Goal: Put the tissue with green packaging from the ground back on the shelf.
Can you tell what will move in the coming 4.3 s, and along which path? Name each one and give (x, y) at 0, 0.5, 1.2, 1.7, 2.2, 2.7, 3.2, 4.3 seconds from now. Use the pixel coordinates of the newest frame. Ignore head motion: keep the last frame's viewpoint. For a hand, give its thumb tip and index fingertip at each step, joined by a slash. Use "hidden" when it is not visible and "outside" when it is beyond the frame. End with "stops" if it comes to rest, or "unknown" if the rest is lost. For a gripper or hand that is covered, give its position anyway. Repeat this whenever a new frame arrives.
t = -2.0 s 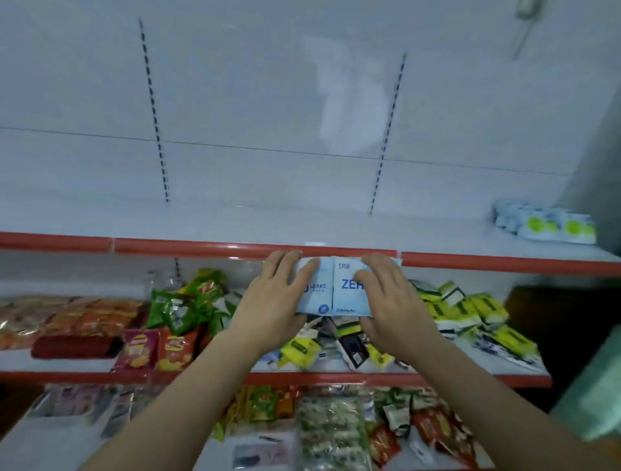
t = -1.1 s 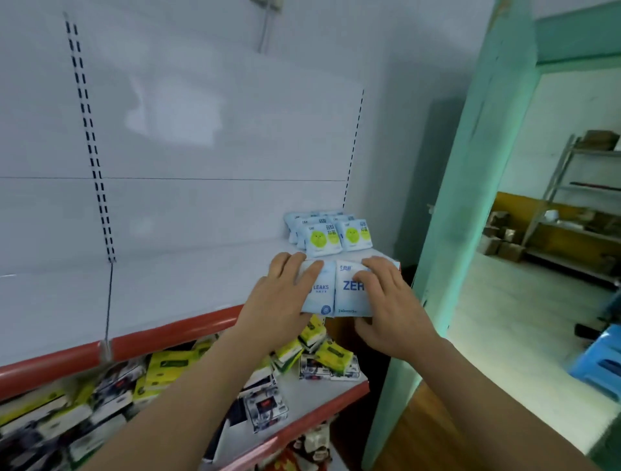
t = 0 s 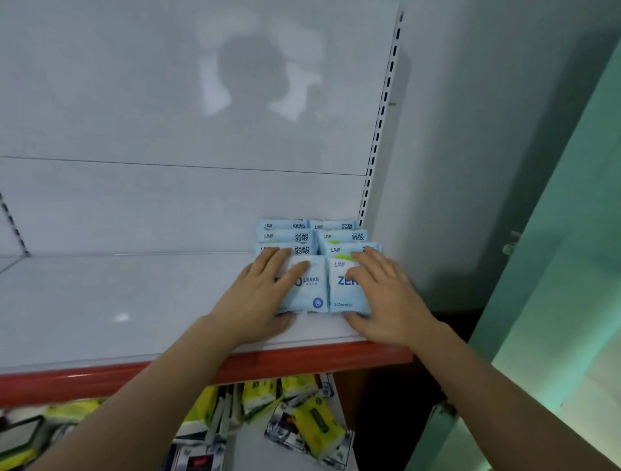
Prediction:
light blue ZERO tissue pack: (296, 284) (284, 278) (287, 286) (289, 284) (289, 284) (289, 284) (289, 284) hidden
light blue ZERO tissue pack: (361, 285) (370, 285) (370, 285) (363, 287) (376, 262) (362, 281) (368, 277) hidden
left hand: (294, 316)/(302, 261) (269, 236)/(276, 265) (267, 276)/(253, 277) (348, 302)/(340, 271) (356, 270)/(346, 263) (334, 267)/(332, 249) (284, 273)/(267, 255) unknown
right hand: (347, 313)/(348, 277) (291, 284)/(297, 249) (304, 263)/(305, 254) (372, 316)/(374, 272) (386, 250)/(385, 231) (372, 266)/(371, 252) (320, 258)/(321, 237) unknown

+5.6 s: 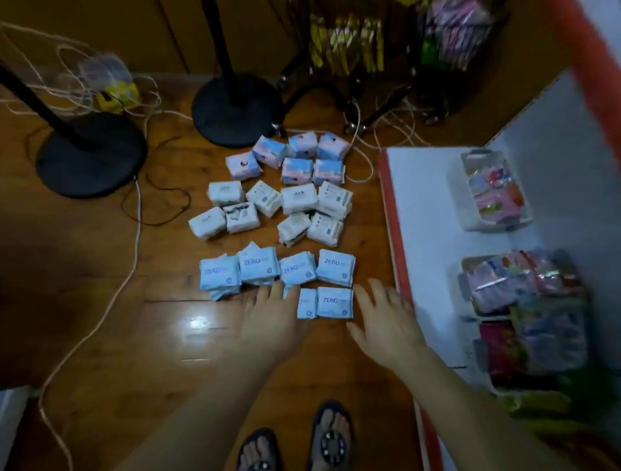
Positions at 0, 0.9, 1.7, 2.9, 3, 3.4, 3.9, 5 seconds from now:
light blue ZERO tissue pack: (302, 303) (300, 307) (357, 147) hidden hidden hidden hidden hidden
light blue ZERO tissue pack: (335, 302) (333, 306) (567, 146) hidden hidden hidden hidden hidden
left hand: (310, 314)/(295, 283) (302, 314)/(308, 290) (372, 199)/(419, 39) unknown
right hand: (346, 318)/(357, 278) (325, 320)/(324, 293) (487, 217)/(503, 72) unknown

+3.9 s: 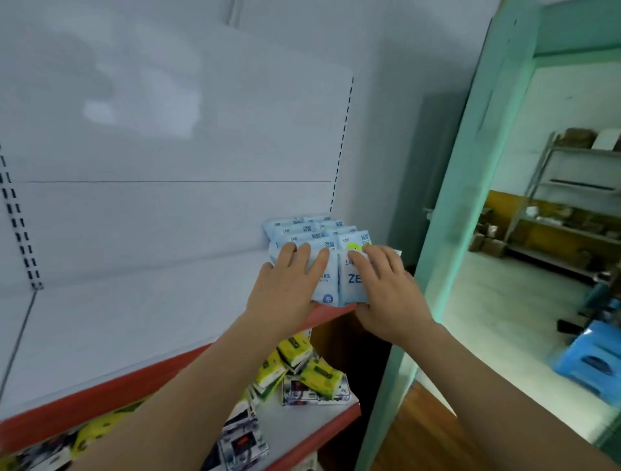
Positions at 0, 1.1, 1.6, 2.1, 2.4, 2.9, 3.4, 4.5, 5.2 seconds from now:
light blue ZERO tissue pack: (308, 277) (340, 268) (336, 255) (332, 245) (329, 265) stops
light blue ZERO tissue pack: (371, 277) (394, 252) (397, 247) (397, 247) (397, 247) (387, 251) (388, 254) (383, 253) (389, 250)
left hand: (330, 298)/(321, 246) (345, 266)/(324, 243) (314, 229)/(297, 255) (321, 252)/(312, 242) (317, 259)/(308, 274) (325, 245)/(305, 230) (377, 254)/(355, 244) (346, 261)/(340, 247) (333, 254)/(311, 240)
right hand: (352, 298)/(353, 255) (352, 258)/(341, 236) (341, 261)/(339, 244) (349, 241)/(341, 226) (339, 246)/(331, 237) (359, 238)/(350, 226) (379, 253)/(381, 245) (380, 246)/(379, 235) (347, 244)/(338, 231)

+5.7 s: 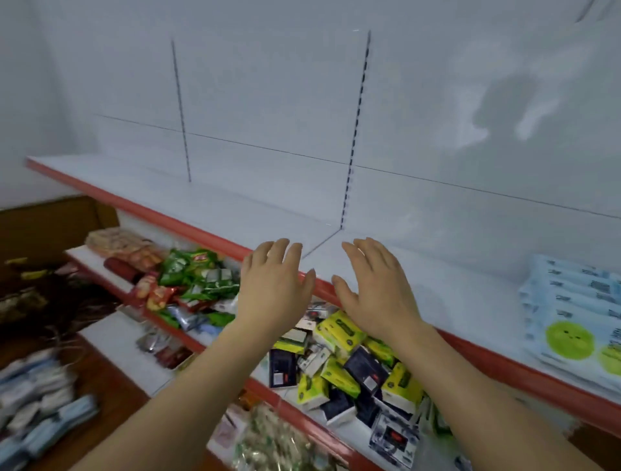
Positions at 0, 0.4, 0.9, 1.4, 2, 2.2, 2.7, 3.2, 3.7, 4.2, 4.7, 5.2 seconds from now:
light blue ZERO tissue pack: hidden outside outside outside outside outside outside outside outside outside (10, 166) (144, 166)
light blue ZERO tissue pack: hidden outside outside outside outside outside outside outside outside outside (56, 165) (173, 172)
left hand: (310, 270)/(295, 247) (108, 292)/(91, 270) outside outside outside outside outside outside outside outside (16, 182)/(14, 146) (143, 184)/(153, 149)
right hand: (338, 273)/(347, 244) (122, 290)/(141, 259) (8, 300)/(12, 278) outside outside outside (3, 464)/outside outside outside outside (54, 181)/(51, 145) (171, 190)/(176, 151)

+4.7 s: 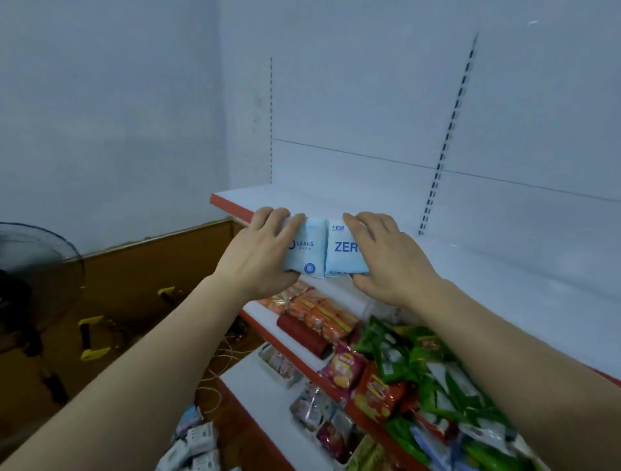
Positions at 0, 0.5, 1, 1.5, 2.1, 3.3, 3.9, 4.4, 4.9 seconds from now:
light blue ZERO tissue pack: (295, 247) (572, 273) outside hidden outside outside outside outside outside
light blue ZERO tissue pack: (357, 247) outside outside hidden hidden outside outside outside outside
left hand: (300, 272)/(299, 214) (560, 305)/(583, 236) outside unknown
right hand: (352, 272)/(349, 213) outside outside unknown

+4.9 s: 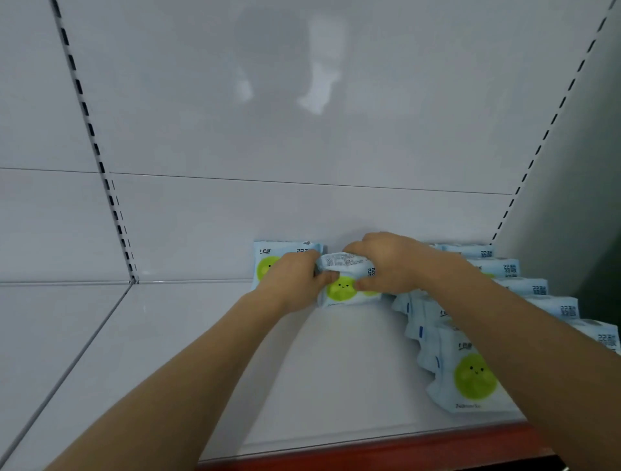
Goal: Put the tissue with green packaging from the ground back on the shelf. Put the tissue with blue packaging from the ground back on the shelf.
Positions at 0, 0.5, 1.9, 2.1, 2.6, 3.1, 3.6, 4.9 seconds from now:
left hand: (334, 269)/(317, 268) (288, 286)/(289, 254) unknown
right hand: (354, 282)/(345, 257) (356, 256)/(343, 245) unknown

